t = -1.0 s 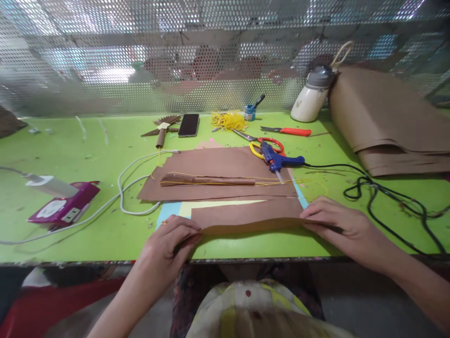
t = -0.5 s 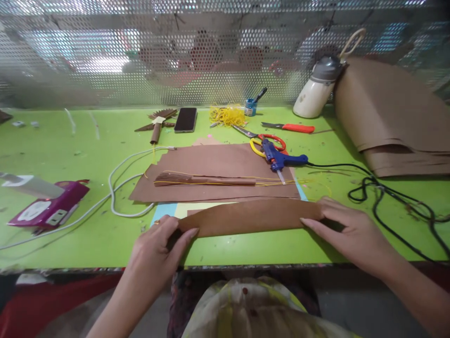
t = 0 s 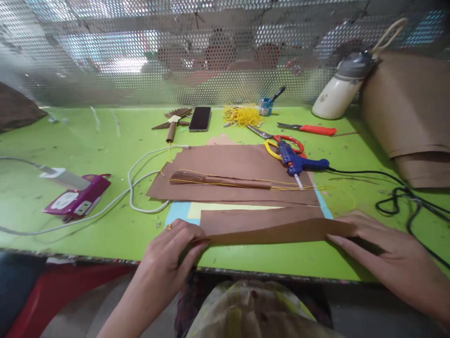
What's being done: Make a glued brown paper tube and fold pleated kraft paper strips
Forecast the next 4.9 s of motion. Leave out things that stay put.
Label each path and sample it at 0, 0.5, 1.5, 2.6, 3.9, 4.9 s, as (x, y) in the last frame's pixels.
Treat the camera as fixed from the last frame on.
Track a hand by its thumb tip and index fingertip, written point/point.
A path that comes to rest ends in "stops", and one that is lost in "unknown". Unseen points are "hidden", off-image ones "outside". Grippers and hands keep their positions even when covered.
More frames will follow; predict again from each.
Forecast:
folded brown kraft paper sheet: (266, 227) (264, 242) (264, 240) (256, 234) (261, 213) (259, 211)
left hand: (203, 244)/(205, 243) (194, 252)/(207, 248) (192, 250)/(205, 248) (260, 320)/(266, 305) (235, 224)/(230, 236) (249, 248)/(264, 241)
right hand: (335, 238)/(334, 240) (351, 250)/(329, 241) (360, 263)/(330, 249) (321, 244)/(287, 224) (283, 219)/(284, 220) (284, 220)/(281, 208)

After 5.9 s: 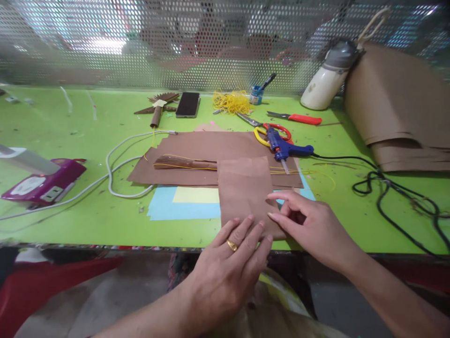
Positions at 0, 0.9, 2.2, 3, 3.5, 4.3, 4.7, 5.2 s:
left hand: (258, 267)/(272, 243) (253, 265)/(270, 249) (255, 264)/(268, 245) (252, 269)/(268, 249) (253, 270)/(268, 250) (267, 270)/(273, 243) (265, 271)/(272, 243) (263, 270)/(271, 242)
right hand: (274, 213)/(267, 201) (277, 220)/(269, 207) (269, 186)/(270, 180) (268, 186)/(267, 180) (270, 186)/(267, 181) (270, 186)/(266, 182) (271, 186)/(265, 182) (282, 195)/(274, 186)

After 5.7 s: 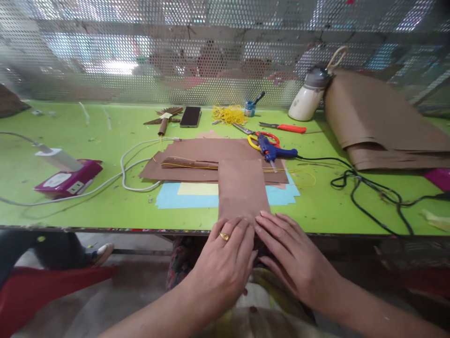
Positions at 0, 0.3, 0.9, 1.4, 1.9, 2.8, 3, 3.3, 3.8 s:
folded brown kraft paper sheet: (243, 192) (243, 192) (244, 197) (242, 195) (242, 191) (244, 192) (244, 193) (246, 181) (241, 162)
left hand: (255, 251)/(255, 228) (251, 254)/(253, 230) (226, 251)/(229, 232) (233, 248)/(237, 229) (240, 246)/(240, 225) (220, 245)/(229, 226) (220, 246)/(229, 227) (211, 230)/(211, 204) (229, 181)/(237, 175)
right hand: (266, 256)/(255, 230) (264, 252)/(252, 230) (280, 250)/(270, 228) (252, 255)/(241, 230) (254, 251)/(245, 224) (267, 190)/(264, 183) (261, 191)/(259, 175) (264, 192)/(263, 166) (263, 177)/(270, 146)

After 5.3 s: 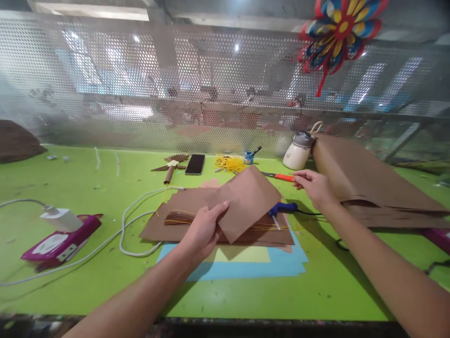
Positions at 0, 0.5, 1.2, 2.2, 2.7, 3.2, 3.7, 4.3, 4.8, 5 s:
folded brown kraft paper sheet: (244, 202) (245, 206) (213, 178) (213, 179) (216, 180) (215, 184) (221, 184) (229, 186) (231, 183) (225, 178)
scissors with red and yellow handles: (263, 194) (263, 194) (263, 194) (263, 194) (263, 194) (263, 194) (263, 194) (264, 189) (284, 216) (302, 240)
blue hot glue gun: (283, 208) (283, 208) (283, 208) (283, 208) (272, 204) (293, 178) (283, 178) (277, 187) stops
left hand: (232, 204)/(233, 201) (234, 206)/(235, 201) (203, 185)/(202, 178) (202, 183)/(200, 178) (204, 184)/(203, 180) (206, 186)/(204, 182) (211, 189)/(208, 190) (215, 195)/(218, 192) (210, 190)/(215, 183) (206, 187)/(211, 180)
right hand: (293, 177)/(292, 175) (286, 173)/(287, 171) (280, 177)/(281, 174) (264, 192)/(263, 189) (282, 208)/(274, 205) (294, 184)/(292, 179) (280, 182)/(279, 177) (262, 187)/(261, 183) unknown

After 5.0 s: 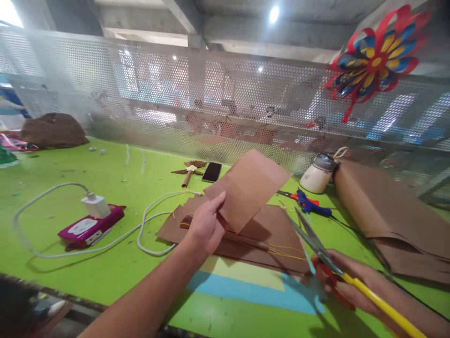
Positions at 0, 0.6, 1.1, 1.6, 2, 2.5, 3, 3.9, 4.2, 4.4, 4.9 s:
folded brown kraft paper sheet: (247, 189) (262, 196) (262, 198) (261, 198) (259, 199) (269, 205) (268, 206) (275, 214) (275, 215) (260, 227) (262, 231)
scissors with red and yellow handles: (333, 269) (298, 252) (298, 254) (297, 255) (296, 254) stops
left hand: (228, 195)/(233, 188) (239, 202)/(245, 195) (239, 203)/(246, 196) (238, 203)/(245, 197) (238, 203)/(245, 196) (243, 209)/(252, 205) (244, 209)/(252, 204) (252, 216)/(259, 213) (253, 215)/(260, 214) (255, 217)/(261, 216) (257, 220)/(265, 221)
right hand: (326, 277)/(311, 264) (298, 271)/(284, 256) (298, 269)/(285, 260) (294, 264)/(285, 258) (291, 264)/(287, 262) (289, 260)/(277, 251) (286, 259)/(277, 254) (283, 255)/(284, 270) (282, 253)/(285, 276) (282, 255)/(278, 268) (282, 253)/(288, 274)

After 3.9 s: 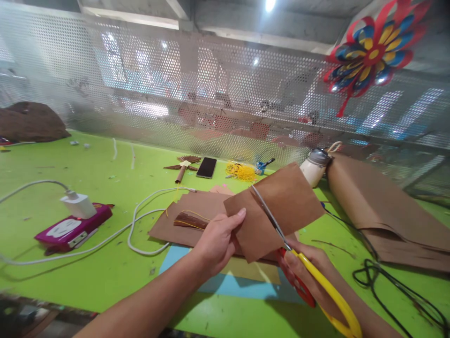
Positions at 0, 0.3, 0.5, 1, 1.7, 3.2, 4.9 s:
folded brown kraft paper sheet: (273, 210) (272, 211) (258, 224) (260, 228) (252, 224) (317, 222) (228, 259)
brown kraft paper rectangle: hidden hidden (296, 201) (296, 201) (296, 201) hidden outside
scissors with red and yellow handles: (290, 250) (291, 250) (290, 250) (292, 250) (346, 238) (367, 199) (320, 225)
left hand: (250, 212)/(257, 210) (251, 212)/(257, 211) (253, 214)/(258, 213) (254, 217)/(262, 217) (250, 217)/(254, 213) (324, 211)/(321, 212) (233, 248)/(237, 243)
right hand: (281, 251)/(282, 266) (280, 250)/(283, 272) (281, 252)/(276, 264) (280, 249)/(286, 270) (351, 252)/(328, 244) (350, 196)/(356, 208) outside/(398, 335)

